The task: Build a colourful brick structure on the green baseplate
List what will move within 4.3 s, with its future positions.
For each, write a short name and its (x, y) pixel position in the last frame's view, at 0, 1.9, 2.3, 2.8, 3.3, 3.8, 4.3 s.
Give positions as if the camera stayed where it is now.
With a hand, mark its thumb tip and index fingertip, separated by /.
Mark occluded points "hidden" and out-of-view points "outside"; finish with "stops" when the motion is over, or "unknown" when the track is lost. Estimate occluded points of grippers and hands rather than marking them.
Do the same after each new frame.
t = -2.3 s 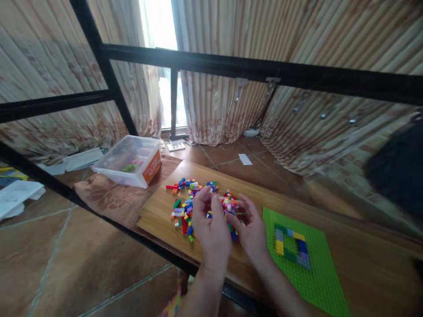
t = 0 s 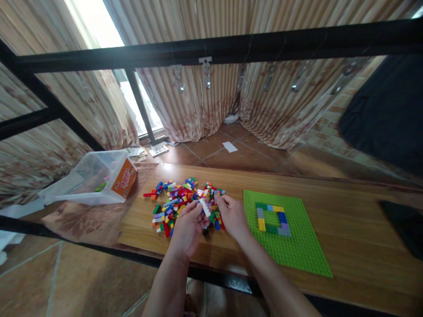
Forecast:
long white brick: (205, 208) hidden (213, 205) (207, 207) stops
dark green brick: hidden hidden hidden hidden hidden (159, 201) (214, 209)
left hand: (207, 203)/(209, 202) (208, 207)/(214, 206) (195, 213)/(196, 209) (155, 210)/(154, 204) (159, 210)/(160, 210) (164, 200)/(164, 200) (214, 208)/(214, 207)

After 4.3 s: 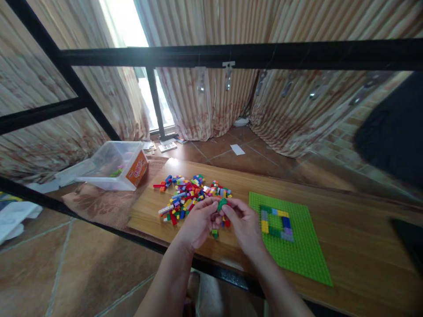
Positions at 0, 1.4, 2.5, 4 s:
dark green brick: (222, 203) (224, 203) (299, 216) (277, 222)
left hand: (223, 202)/(222, 202) (226, 207)/(225, 202) (265, 218)/(266, 215) (266, 229)/(272, 218)
right hand: (224, 206)/(222, 201) (237, 207)/(234, 198) (305, 221)/(301, 220) (286, 227)/(281, 221)

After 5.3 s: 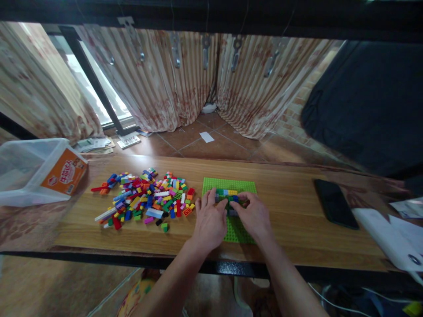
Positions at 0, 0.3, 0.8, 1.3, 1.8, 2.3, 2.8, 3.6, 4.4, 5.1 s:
left hand: (223, 211)/(228, 201) (224, 212)/(228, 201) (221, 212)/(227, 200) (221, 213)/(227, 200) (222, 214)/(227, 200) (222, 214)/(228, 201) (228, 215)/(228, 200) (229, 216)/(232, 202) (228, 213)/(230, 200) (162, 181)/(172, 199)
right hand: (233, 201)/(237, 198) (233, 200)/(237, 197) (233, 204)/(235, 199) (236, 196)/(234, 196) (232, 200)/(229, 197) (231, 201)/(229, 198) (246, 197)/(239, 192) (237, 208)/(228, 201) (239, 204)/(230, 198) (204, 202)/(201, 205)

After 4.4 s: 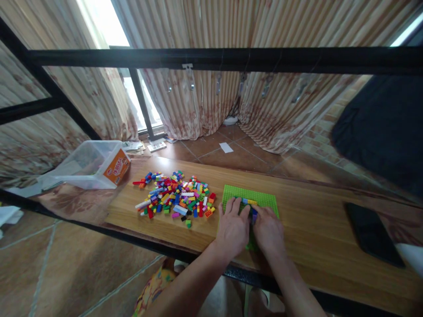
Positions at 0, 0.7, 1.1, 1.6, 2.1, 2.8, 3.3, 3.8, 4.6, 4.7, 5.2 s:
small orange brick: (208, 213) (208, 213) (208, 213) hidden hidden hidden hidden hidden (246, 203) stops
left hand: (248, 219)/(250, 208) (195, 181)/(200, 197) (174, 178)/(178, 190) (174, 178)/(174, 189) (175, 179)/(175, 189) (194, 187)/(194, 191) (195, 188)/(195, 187) (197, 187)/(197, 187) (239, 223)/(240, 214) stops
right hand: (259, 213)/(250, 207) (226, 205)/(223, 208) (209, 204)/(205, 199) (198, 204)/(198, 198) (203, 204)/(201, 201) (212, 195)/(212, 193) (204, 210)/(204, 207) (204, 217)/(202, 218) (246, 203)/(243, 201) (246, 204)/(242, 203) (253, 200)/(253, 196)

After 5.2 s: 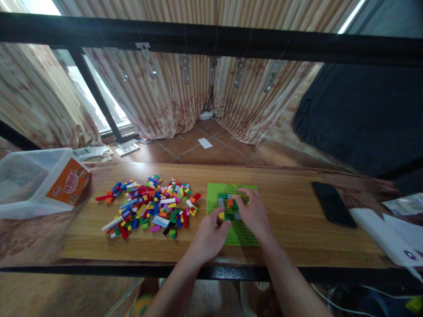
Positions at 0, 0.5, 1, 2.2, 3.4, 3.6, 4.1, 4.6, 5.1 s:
left hand: (229, 221)/(228, 211) (228, 222)/(227, 212) (220, 215)/(222, 211) (222, 211)/(225, 203) (231, 215)/(227, 198) (232, 216)/(228, 199) (233, 219)/(236, 209) (232, 222)/(233, 209) (231, 224)/(229, 208)
right hand: (237, 195)/(236, 192) (231, 197)/(236, 190) (231, 197)/(234, 190) (246, 199)/(247, 200) (236, 205)/(233, 206) (236, 205)/(232, 205) (235, 207)/(232, 209) (235, 204)/(235, 208) (233, 204)/(238, 206)

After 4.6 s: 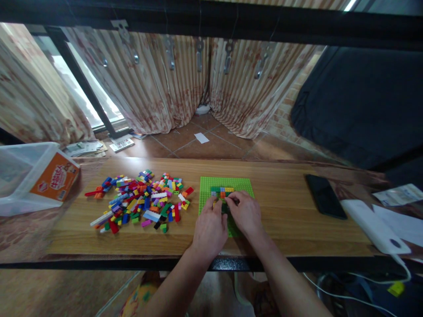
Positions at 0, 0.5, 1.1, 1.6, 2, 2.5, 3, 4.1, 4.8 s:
small red brick: hidden hidden hidden hidden hidden hidden hidden (202, 188) (217, 194)
left hand: (223, 215)/(225, 203) (222, 217)/(221, 201) (217, 213)/(220, 202) (218, 216)/(221, 202) (219, 216)/(223, 196) (220, 217)/(224, 197) (223, 218)/(225, 198) (203, 191)/(206, 187) (214, 193)/(215, 190)
right hand: (228, 197)/(227, 202) (225, 197)/(231, 200) (224, 197)/(230, 201) (230, 193)/(231, 202) (227, 190)/(231, 200) (223, 190)/(230, 200) (223, 190)/(230, 201) (227, 191)/(224, 191) (216, 198)/(213, 191)

